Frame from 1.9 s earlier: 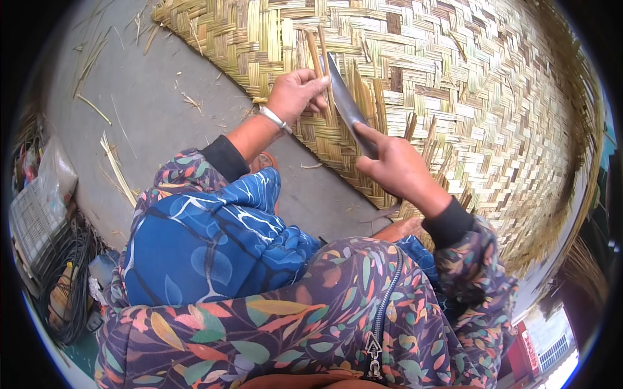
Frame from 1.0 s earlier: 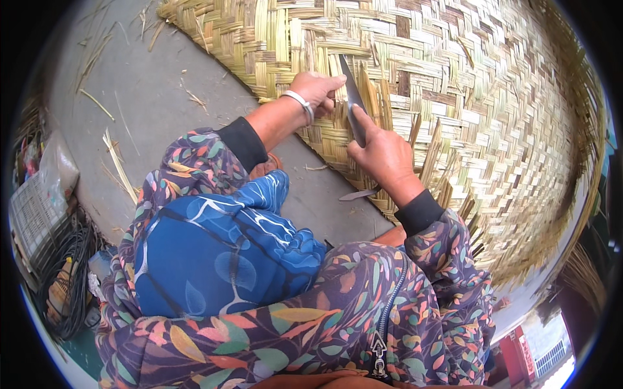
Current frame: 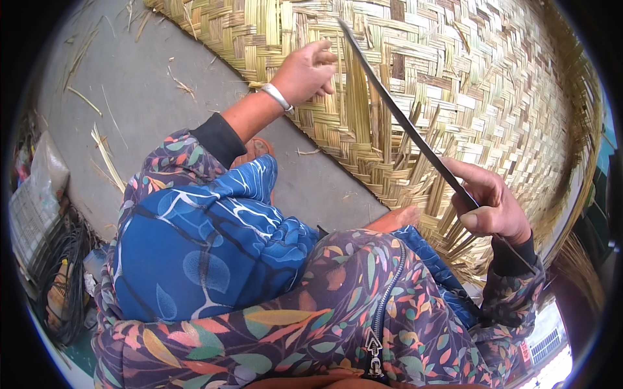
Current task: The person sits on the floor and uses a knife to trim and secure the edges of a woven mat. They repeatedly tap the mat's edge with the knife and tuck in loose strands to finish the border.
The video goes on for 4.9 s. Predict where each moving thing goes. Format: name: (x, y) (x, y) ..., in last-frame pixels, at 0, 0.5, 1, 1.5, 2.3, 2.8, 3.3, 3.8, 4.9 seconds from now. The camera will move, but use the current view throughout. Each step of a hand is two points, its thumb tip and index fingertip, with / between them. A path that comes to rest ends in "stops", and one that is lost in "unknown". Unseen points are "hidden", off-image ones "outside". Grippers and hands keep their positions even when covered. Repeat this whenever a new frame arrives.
long curved metal knife: (409, 128) (351, 159) (366, 141) (367, 116) (360, 106) (362, 110) (385, 157) (351, 130) outside
left hand: (337, 66)/(335, 55) (355, 100)/(341, 103) (347, 92)/(341, 101) (345, 84)/(338, 93) (347, 80)/(344, 88) (351, 97)/(322, 88) (329, 114)/(309, 105) (296, 146)/(284, 144) outside
right hand: (468, 222)/(435, 163) (419, 233)/(380, 184) (404, 204)/(383, 164) (385, 172)/(382, 134) (365, 149)/(364, 112) (375, 160)/(371, 125) (442, 201)/(417, 175) (411, 129)/(378, 123) outside

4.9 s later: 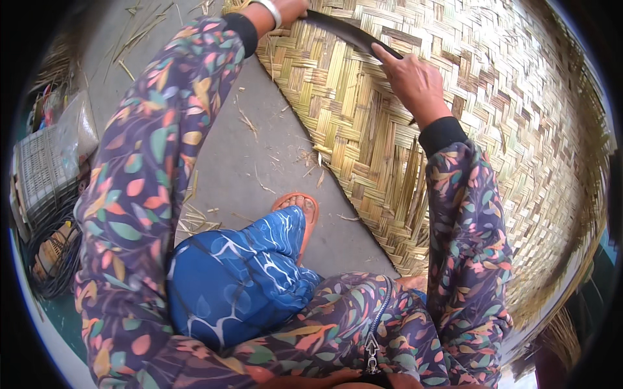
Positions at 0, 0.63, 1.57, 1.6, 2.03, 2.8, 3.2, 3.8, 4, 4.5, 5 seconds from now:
long curved metal knife: (354, 35) (396, 104) (438, 150) (437, 150) (438, 148) (436, 152) (430, 156) (419, 165) (417, 195) (492, 385) (436, 343)
left hand: (298, 20)/(288, 20) (370, 85)/(404, 76) (407, 147)/(431, 157) (406, 148)/(431, 156) (401, 146)/(423, 153) (395, 133)/(429, 137) (394, 120)/(429, 124) (413, 146)/(446, 154) (428, 149)/(463, 149) (459, 199)/(487, 226) (398, 317)/(405, 321)
right hand: (391, 65)/(377, 46) (400, 150)/(409, 115) (431, 181)/(442, 173) (430, 180)/(441, 172) (430, 173)/(436, 166) (426, 178)/(416, 170) (406, 195)/(416, 204) (412, 204)/(424, 191) (421, 230)/(420, 215) outside/(489, 376) (437, 341)/(440, 345)

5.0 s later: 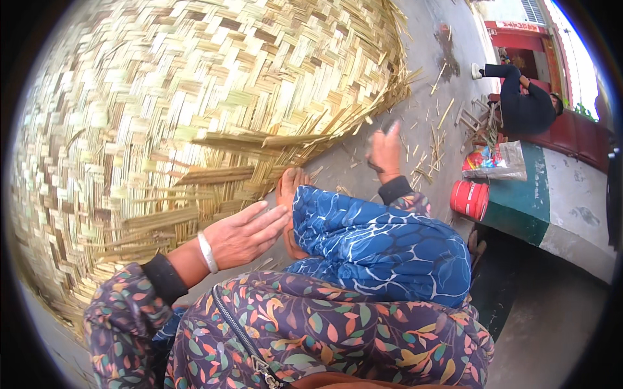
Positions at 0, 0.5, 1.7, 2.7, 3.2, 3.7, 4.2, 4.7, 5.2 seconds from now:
long curved metal knife: (386, 128) (329, 80) (322, 83) (319, 48) (143, 137) (178, 171) (176, 171) (158, 249) (138, 228)
left hand: (261, 245)/(277, 227) (276, 179)/(280, 145) (270, 186)/(277, 147) (278, 178)/(286, 140) (253, 176)/(262, 151) (119, 227)/(115, 228) (115, 220)/(116, 217) (123, 219)/(128, 227) (119, 233)/(123, 229)
right hand: (377, 130)/(393, 120) (331, 129)/(338, 97) (335, 133)/(338, 99) (372, 95)/(344, 61) (249, 142)/(187, 131) (237, 165)/(206, 163) (234, 165)/(202, 162) (202, 239)/(180, 226) (160, 222)/(155, 204)

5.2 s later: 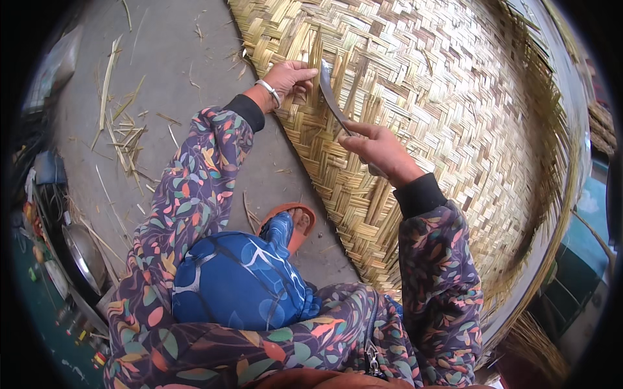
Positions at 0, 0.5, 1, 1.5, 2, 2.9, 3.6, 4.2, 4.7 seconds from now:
long curved metal knife: (333, 105) (332, 109) (333, 95) (333, 95) (327, 159) (336, 130) (348, 115) (341, 103) (339, 100)
left hand: (317, 69)/(316, 72) (330, 63)/(323, 72) (329, 74)/(318, 76) (333, 76)/(310, 66) (333, 63)/(326, 54) (333, 81)/(324, 85) (334, 76)/(326, 80) (338, 70)/(329, 78) (330, 92)/(324, 98)
right hand: (344, 140)/(348, 128) (329, 144)/(341, 131) (326, 126)/(336, 108) (335, 127)/(337, 113) (359, 235)/(355, 196) (350, 172)/(343, 150) (358, 151)/(360, 137) (335, 136)/(343, 123) (337, 136)/(343, 118)

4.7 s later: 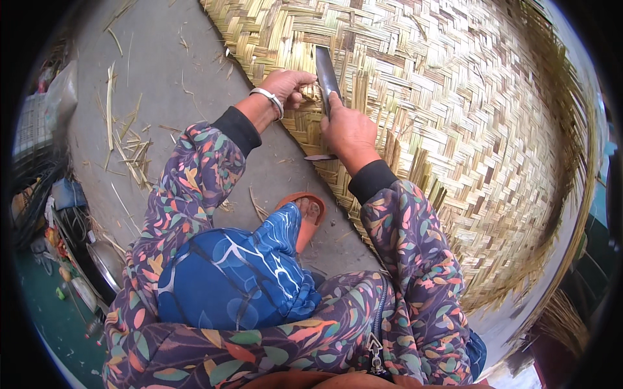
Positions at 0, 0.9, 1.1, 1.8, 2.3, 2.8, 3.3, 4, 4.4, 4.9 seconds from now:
long curved metal knife: (327, 82) (331, 83) (330, 80) (334, 98) (401, 110) (375, 121) (341, 112) (335, 90) (335, 89) (353, 138)
left hand: (315, 75)/(310, 82) (323, 64)/(315, 71) (326, 57)/(318, 67) (326, 70)/(300, 66) (325, 77)/(310, 61) (333, 54)/(327, 48) (325, 67)/(320, 72) (327, 68)/(320, 77) (331, 65)/(320, 74) (332, 85)/(309, 79)
right hand: (331, 119)/(335, 99) (335, 117)/(336, 98) (336, 111)/(337, 95) (345, 139)/(346, 119) (403, 162)/(408, 133) (384, 177)/(386, 144) (353, 155)/(356, 135) (338, 120)/(342, 104) (337, 120)/(340, 102) (376, 195)/(376, 173)

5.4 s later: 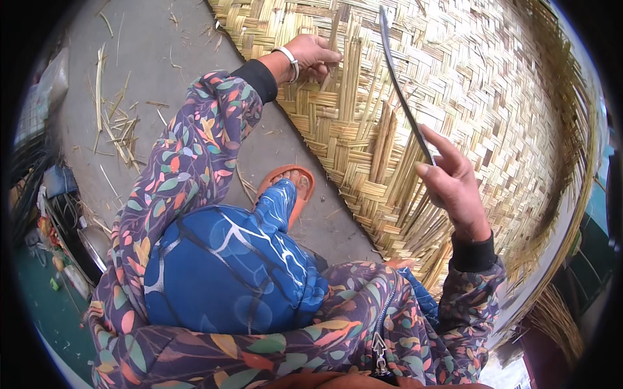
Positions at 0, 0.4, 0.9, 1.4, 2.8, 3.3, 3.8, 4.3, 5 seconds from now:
long curved metal knife: (401, 97) (349, 90) (343, 94) (345, 92) (350, 102) (405, 107) (385, 108) (355, 105) (339, 94)
left hand: (340, 57)/(337, 58) (330, 52)/(325, 56) (327, 36)/(327, 50) (321, 39)/(322, 50) (336, 66)/(306, 63) (325, 49)/(304, 48) (346, 86)/(344, 87) (342, 82)/(337, 83) (325, 53)/(319, 64)
right hand: (419, 164)/(418, 129) (364, 136)/(364, 113) (356, 145)/(359, 123) (358, 141)/(360, 116) (367, 152)/(365, 125) (416, 174)/(419, 140) (406, 176)/(400, 138) (383, 166)/(375, 136) (356, 137)/(354, 120)

